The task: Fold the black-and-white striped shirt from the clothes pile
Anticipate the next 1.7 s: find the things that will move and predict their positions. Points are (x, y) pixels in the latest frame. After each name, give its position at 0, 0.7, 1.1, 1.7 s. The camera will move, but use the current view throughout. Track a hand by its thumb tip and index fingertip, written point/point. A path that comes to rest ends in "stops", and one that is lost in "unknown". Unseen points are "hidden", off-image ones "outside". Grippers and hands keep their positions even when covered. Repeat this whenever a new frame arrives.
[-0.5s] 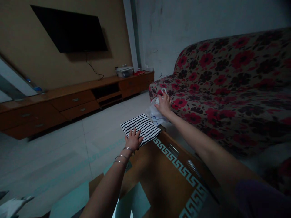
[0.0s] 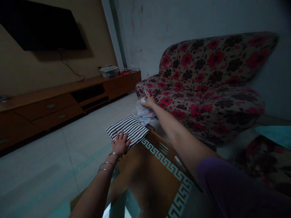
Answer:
white plastic bag: (145, 110) (195, 114) (222, 111) (253, 122)
left hand: (130, 140)/(128, 134) (123, 179)/(123, 164) (185, 217)/(177, 187) outside
right hand: (142, 105)/(146, 98) (194, 104)/(200, 94) (224, 102)/(227, 86) (255, 120)/(262, 104)

